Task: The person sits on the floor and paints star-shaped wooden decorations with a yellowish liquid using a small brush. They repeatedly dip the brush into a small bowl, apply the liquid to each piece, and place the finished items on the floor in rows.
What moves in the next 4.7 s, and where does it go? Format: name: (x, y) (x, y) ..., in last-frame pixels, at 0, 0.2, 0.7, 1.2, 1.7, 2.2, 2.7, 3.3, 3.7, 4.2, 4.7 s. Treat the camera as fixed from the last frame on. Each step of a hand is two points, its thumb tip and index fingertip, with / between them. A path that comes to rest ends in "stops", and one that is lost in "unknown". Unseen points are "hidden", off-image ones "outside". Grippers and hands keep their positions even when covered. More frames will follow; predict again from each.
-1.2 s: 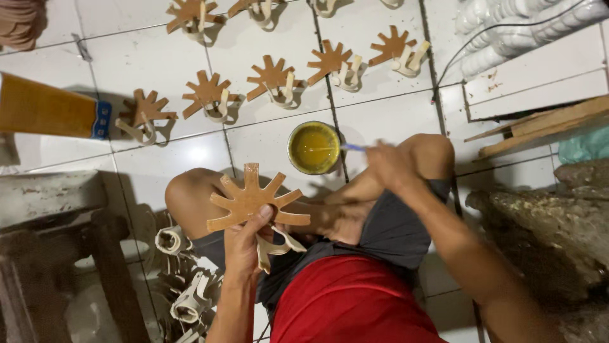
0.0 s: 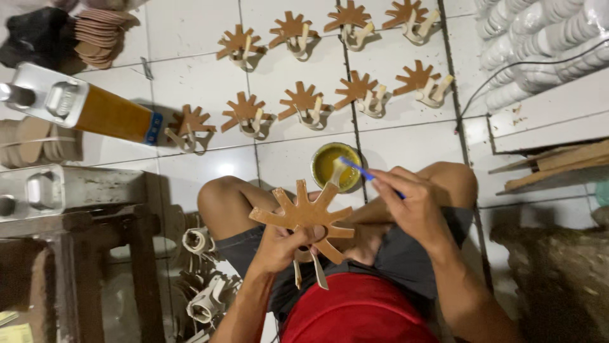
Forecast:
blue toothbrush: (362, 171) (368, 175) (352, 182) (367, 185) (364, 187) (365, 182) (360, 185) (381, 164) (362, 176) (360, 176) (394, 155)
brown star-shaped piece with white straps: (303, 221) (293, 207) (300, 203) (296, 196) (297, 196) (291, 185) (290, 183) (236, 187) (289, 165) (285, 166) (185, 93)
left hand: (316, 229)/(320, 201) (308, 214)/(310, 205) (312, 209)/(313, 193) (304, 198)/(308, 178) (305, 195)/(309, 173) (301, 182)/(319, 187) (295, 180)/(313, 190) (270, 191)/(265, 179) (330, 178)/(320, 175) (325, 181)/(318, 175) (160, 98)/(176, 91)
right hand: (379, 187)/(372, 174) (385, 188)/(378, 174) (376, 192)/(370, 178) (388, 198)/(380, 188) (384, 197)/(378, 182) (385, 194)/(379, 184) (380, 190)/(373, 179) (392, 176)/(390, 170) (384, 189)/(380, 177) (380, 185)/(378, 173) (399, 166)/(398, 162)

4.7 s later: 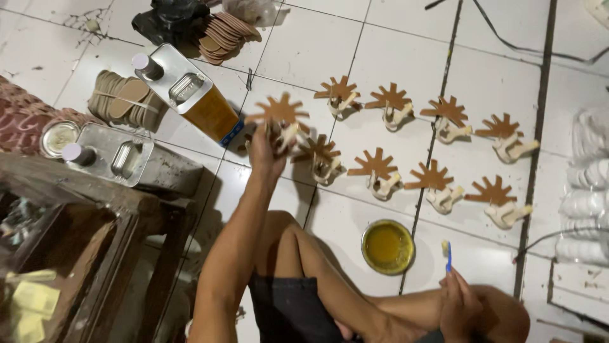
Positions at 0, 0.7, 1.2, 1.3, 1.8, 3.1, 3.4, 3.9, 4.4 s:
blue toothbrush: (448, 259) (433, 249) (424, 246) (423, 245) (423, 249) (395, 293) (461, 291) (470, 282) (457, 288)
brown star-shaped piece with white straps: (280, 119) (283, 86) stops
brown star-shaped piece with white straps: hidden hidden hidden hidden (204, 331) (352, 291) (413, 296) (407, 283) (406, 314)
left hand: (263, 120)/(278, 118) (279, 96)/(281, 100) (282, 179)/(283, 172) (267, 216)/(268, 208) (196, 321)/(193, 309) (333, 282)/(330, 272) (399, 303)/(398, 286) (408, 315)/(409, 307) (382, 310)/(390, 293)
right hand: (451, 273)/(450, 268) (448, 252)/(450, 249) (437, 255)/(438, 249) (427, 258)/(425, 252) (429, 264)/(426, 258) (377, 308)/(376, 285) (430, 298)/(422, 291) (450, 294)/(426, 276) (425, 300)/(426, 298)

